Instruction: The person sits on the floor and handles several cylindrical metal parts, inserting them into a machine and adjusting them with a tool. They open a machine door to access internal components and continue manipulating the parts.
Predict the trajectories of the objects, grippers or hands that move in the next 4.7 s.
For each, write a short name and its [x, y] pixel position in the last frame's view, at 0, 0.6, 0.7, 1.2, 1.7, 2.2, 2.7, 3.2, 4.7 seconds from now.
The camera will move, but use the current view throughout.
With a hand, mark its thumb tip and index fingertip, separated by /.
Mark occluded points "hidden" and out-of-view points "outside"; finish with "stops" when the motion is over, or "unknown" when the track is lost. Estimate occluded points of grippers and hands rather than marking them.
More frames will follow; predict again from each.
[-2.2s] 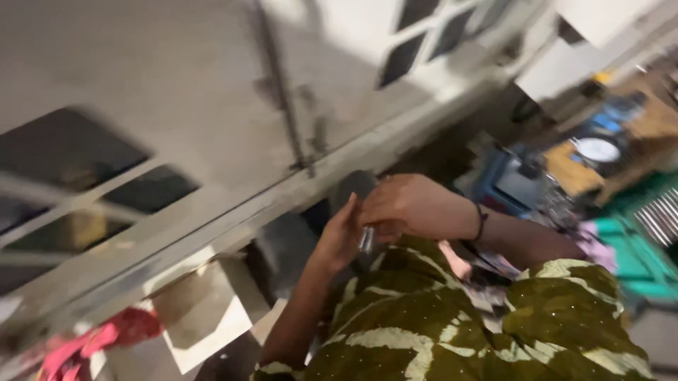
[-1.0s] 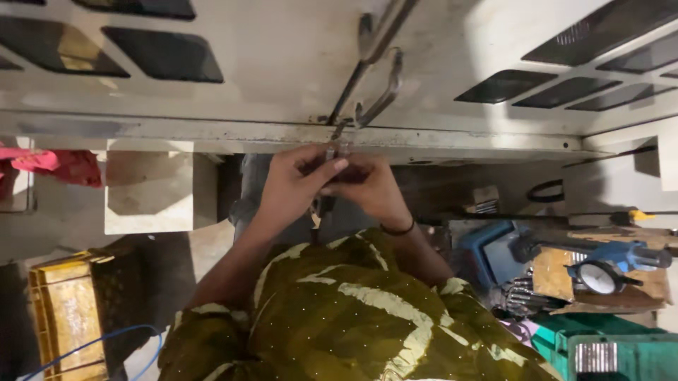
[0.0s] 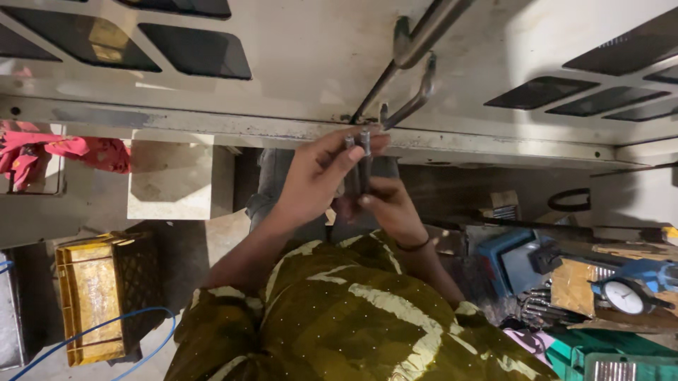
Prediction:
cylindrical metal rod: [351, 171] [359, 169] [359, 169] [357, 177] [353, 182] [294, 180] [266, 196] [278, 194] [331, 180]
cylindrical metal rod: [366, 167] [369, 166] [369, 166] [369, 174] [365, 178] [302, 175] [274, 185] [285, 183] [341, 176]
left hand: [356, 148]/[373, 129] [344, 141]/[369, 116] [345, 142]/[371, 118] [350, 151]/[368, 133] [347, 154]/[357, 140] [274, 169]/[276, 143] [246, 195]/[268, 182] [261, 186]/[282, 179] [327, 149]/[350, 148]
right hand: [362, 198]/[349, 197] [369, 206]/[357, 201] [370, 207]/[356, 203] [384, 205]/[356, 211] [380, 203]/[351, 212] [320, 206]/[307, 209] [305, 205]/[299, 208] [318, 195]/[310, 198] [357, 189]/[343, 189]

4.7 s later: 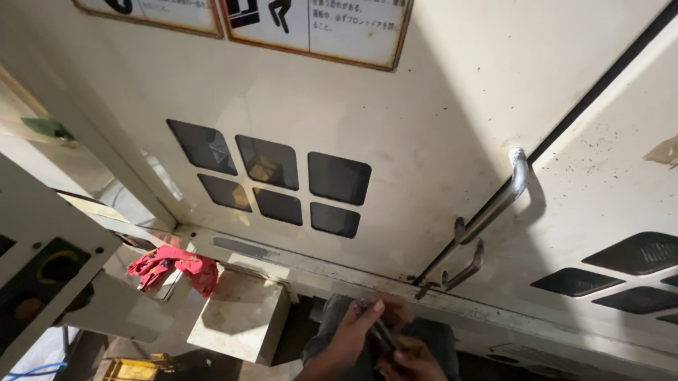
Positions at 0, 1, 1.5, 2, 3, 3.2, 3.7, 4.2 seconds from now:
cylindrical metal rod: [375, 331] [375, 323] [381, 322] [392, 323] [375, 305] [389, 314] [410, 316] [419, 336]
cylindrical metal rod: [385, 330] [384, 320] [391, 318] [402, 322] [417, 331] [443, 343] [455, 340] [453, 348]
left hand: [380, 300]/[399, 305] [381, 300]/[400, 290] [390, 313]/[395, 281] [395, 320]/[404, 307] [385, 312]/[393, 308] [401, 320]/[409, 319] [432, 333]/[436, 321] [445, 352]/[453, 335]
right hand: [396, 349]/[382, 346] [408, 335]/[388, 333] [414, 342]/[391, 322] [421, 342]/[393, 328] [434, 358]/[434, 335] [469, 364]/[456, 343] [485, 344]/[450, 327] [473, 336]/[449, 334]

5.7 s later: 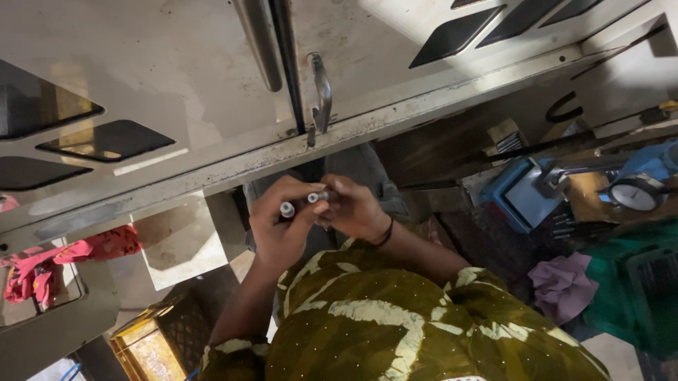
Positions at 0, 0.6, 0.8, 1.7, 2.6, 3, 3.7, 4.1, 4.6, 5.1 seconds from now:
cylindrical metal rod: [286, 212] [288, 210] [285, 208] [276, 204] [277, 206] [274, 205] [270, 202] stops
cylindrical metal rod: [321, 197] [322, 198] [323, 197] [329, 183] stops
left hand: [323, 201]/[316, 190] [328, 204]/[318, 188] [326, 202]/[315, 191] [314, 195]/[304, 182] [313, 199]/[304, 186] [310, 201]/[301, 187] [310, 199]/[300, 185] [300, 194]/[296, 180] [291, 191]/[292, 176] [290, 189]/[292, 172]
right hand: [340, 178]/[334, 196] [341, 191]/[332, 217] [342, 192]/[331, 213] [367, 173]/[349, 175] [373, 165]/[351, 178] [370, 159]/[346, 175] [364, 171]/[345, 177] [363, 179]/[346, 180] [368, 172]/[337, 175] [369, 174]/[338, 176]

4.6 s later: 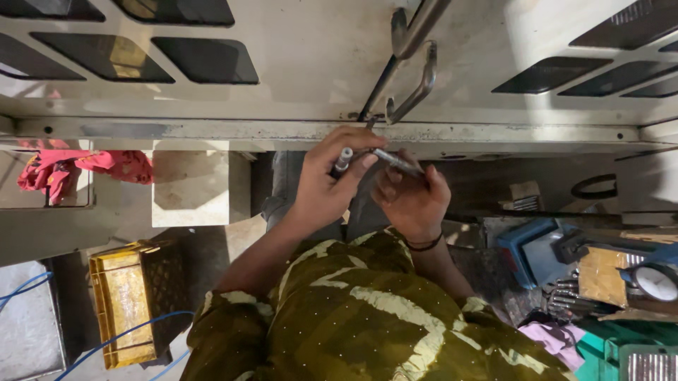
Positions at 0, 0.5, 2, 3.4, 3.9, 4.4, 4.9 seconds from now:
cylindrical metal rod: [342, 162] [344, 161] [330, 163] [413, 47] [323, 21] [280, 19] [275, 60]
cylindrical metal rod: [399, 163] [401, 165] [401, 168] [426, 145] [379, 87] [352, 72] [363, 88]
cream sliding machine door with long handle: [212, 55] [212, 55] [212, 55] [217, 28] outside outside outside
left hand: [369, 157]/[377, 143] [370, 155]/[380, 139] [361, 153]/[373, 140] [442, 48]/[450, 21] [343, 16]/[346, 51] [301, 3]/[303, 46] [309, 39]/[309, 43]
right hand: [435, 168]/[405, 160] [435, 169]/[405, 162] [443, 168]/[411, 162] [466, 150]/[437, 149] [413, 87]/[390, 89] [392, 68]/[356, 60] [413, 97]/[379, 82]

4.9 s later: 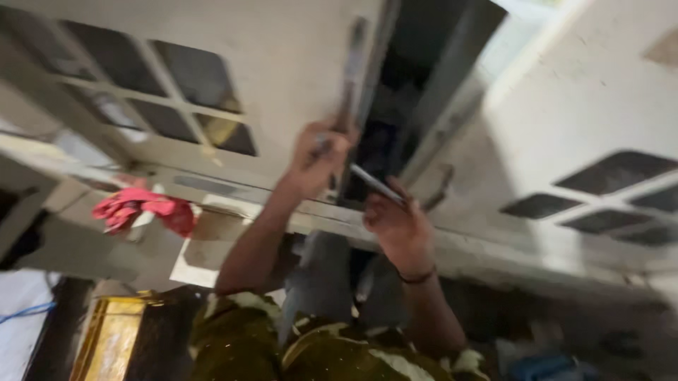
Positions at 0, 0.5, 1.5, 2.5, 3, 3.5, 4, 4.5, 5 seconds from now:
cylindrical metal rod: [320, 151] [240, 145] [161, 110] [170, 102] [184, 106] [178, 103] stops
cylindrical metal rod: [379, 186] [360, 195] hidden hidden hidden hidden hidden hidden hidden
cream sliding machine door with long handle: [196, 85] [161, 83] [115, 93] [124, 92] [123, 76] [120, 76] [100, 77] stops
left hand: [347, 144]/[347, 147] [244, 127]/[256, 142] [151, 86]/[169, 97] [154, 80]/[170, 85] [170, 84]/[182, 92] [161, 82]/[172, 89] [149, 90]/[149, 76] [157, 89]/[177, 103] [153, 87]/[175, 101]
right hand: [416, 203]/[392, 185] [397, 205]/[368, 186] [306, 70]/[299, 67] [315, 55]/[310, 61] [308, 48]/[303, 56] unknown

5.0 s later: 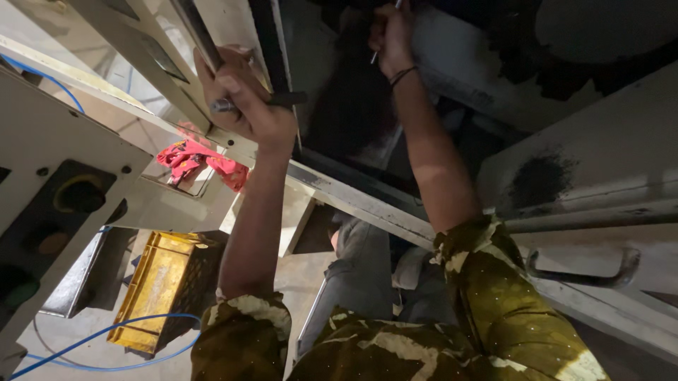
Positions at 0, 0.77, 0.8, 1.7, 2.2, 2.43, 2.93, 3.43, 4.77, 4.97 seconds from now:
cylindrical metal rod: [256, 102] [258, 97] [258, 97] [327, 117] [566, 274] [625, 310] [610, 308] [673, 362] [643, 189] hidden
shiny machined metal rod: [386, 32] [389, 21] [390, 20] outside [604, 292] [597, 287] outside outside hidden hidden
cream sliding machine door with long handle: [164, 53] [156, 36] [155, 34] [240, 92] [538, 313] outside outside stops
cream sliding machine door with short handle: [614, 259] [614, 259] [614, 259] [614, 259] outside outside outside outside outside outside
left hand: [228, 83]/[251, 93] [227, 79]/[252, 81] [228, 80]/[253, 83] [331, 92]/[320, 58] [624, 284]/[601, 263] outside/[662, 302] [673, 322]/[637, 310] outside [648, 175]/[647, 177] [619, 145]/[619, 149]
right hand: [378, 8]/outside outside outside outside [582, 277]/[572, 275] [578, 276]/[571, 276] outside/[670, 323] outside outside outside

